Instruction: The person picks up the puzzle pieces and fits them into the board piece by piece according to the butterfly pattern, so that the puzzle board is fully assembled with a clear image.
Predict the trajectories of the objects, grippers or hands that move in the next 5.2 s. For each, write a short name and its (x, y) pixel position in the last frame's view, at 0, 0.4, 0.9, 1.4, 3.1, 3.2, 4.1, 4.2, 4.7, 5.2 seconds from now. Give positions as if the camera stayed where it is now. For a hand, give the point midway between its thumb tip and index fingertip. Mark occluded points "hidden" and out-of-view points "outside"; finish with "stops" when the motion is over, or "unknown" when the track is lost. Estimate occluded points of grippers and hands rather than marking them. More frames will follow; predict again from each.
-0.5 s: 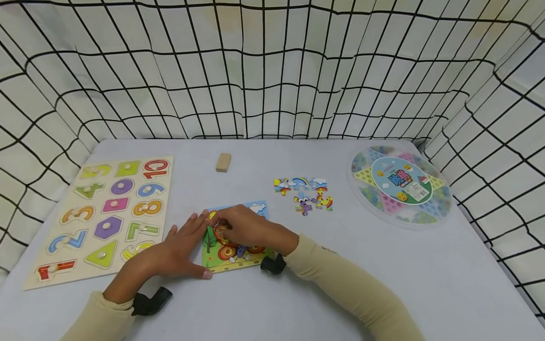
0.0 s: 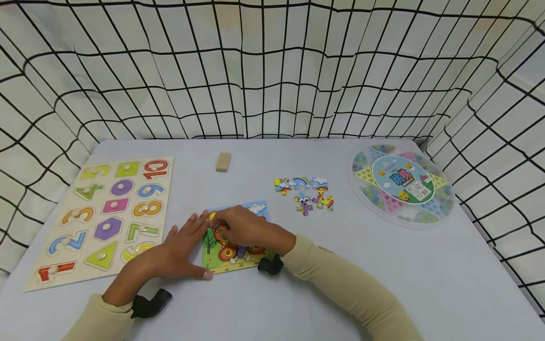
right hand: (206, 229) (207, 231) (208, 232) (220, 215) (287, 199) (289, 200) (287, 202) (288, 200) (288, 203) (285, 196)

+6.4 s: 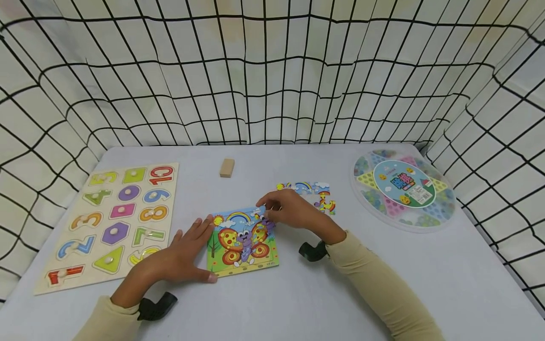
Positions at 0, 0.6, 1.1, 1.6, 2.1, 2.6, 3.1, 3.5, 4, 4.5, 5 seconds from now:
purple butterfly face puzzle piece: (267, 224) (257, 229) (248, 234) (243, 236) stops
right hand: (251, 210) (241, 217) (234, 222) (229, 226) (225, 231) (227, 233) (228, 230) (250, 212) (289, 199) (308, 199) (316, 202)

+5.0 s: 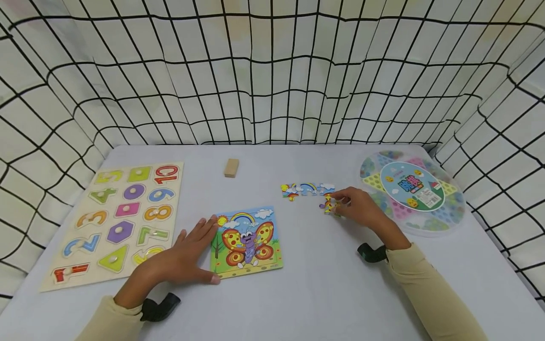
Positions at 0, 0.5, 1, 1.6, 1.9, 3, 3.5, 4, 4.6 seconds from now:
yellow right wing puzzle piece: (330, 205) (329, 209) (327, 209) (316, 209) (308, 211) (278, 218) (265, 226) (261, 232) (263, 234)
right hand: (321, 203) (319, 209) (318, 207) (307, 206) (299, 209) (268, 213) (253, 219) (250, 227) (248, 230)

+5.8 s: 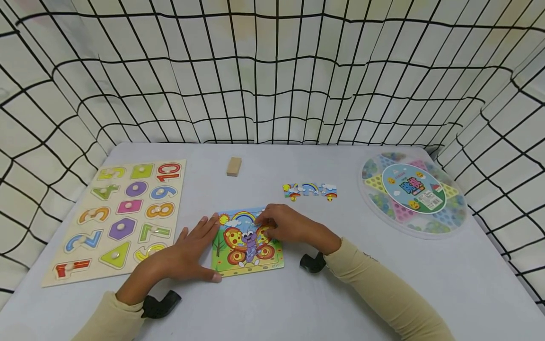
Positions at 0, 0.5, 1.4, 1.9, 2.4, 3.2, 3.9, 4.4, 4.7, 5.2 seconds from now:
sun corner puzzle piece: (291, 190) (291, 191) (291, 191) (290, 190) (289, 193) (293, 200) (271, 204) (257, 210) (250, 212) (235, 217)
right hand: (249, 227) (263, 205) (280, 191) (277, 189) (275, 193) (279, 196) (257, 197) (242, 202) (235, 204) (222, 210)

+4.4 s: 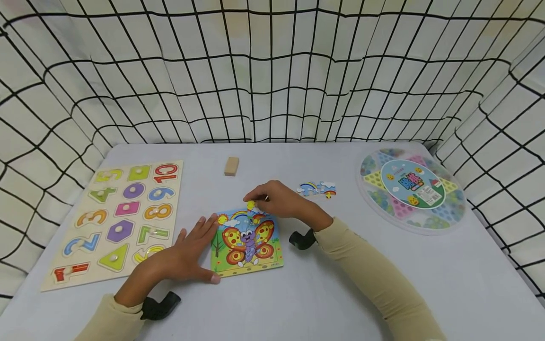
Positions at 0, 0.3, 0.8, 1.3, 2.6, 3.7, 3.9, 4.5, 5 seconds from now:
sun corner puzzle piece: (255, 209) (248, 212) (232, 217) (225, 220) stops
right hand: (240, 202) (232, 204) (219, 210) (211, 215) (211, 220) (231, 202) (241, 199) (271, 186) (292, 182)

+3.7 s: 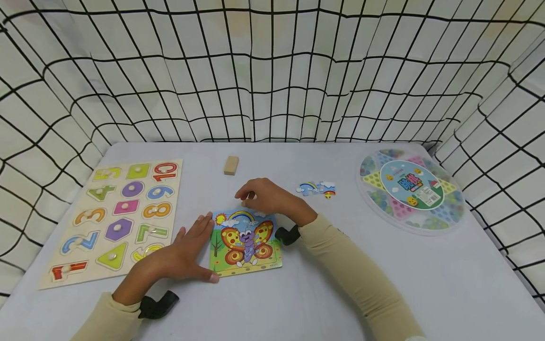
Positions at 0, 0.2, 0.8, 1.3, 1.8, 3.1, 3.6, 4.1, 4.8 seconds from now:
rainbow puzzle piece: (306, 189) (306, 189) (305, 189) (304, 189) (305, 188) (294, 186) (285, 189) (271, 195) (252, 208)
right hand: (230, 201) (240, 198) (270, 185) (292, 182) (298, 185) (286, 182) (277, 183) (261, 189) (242, 201)

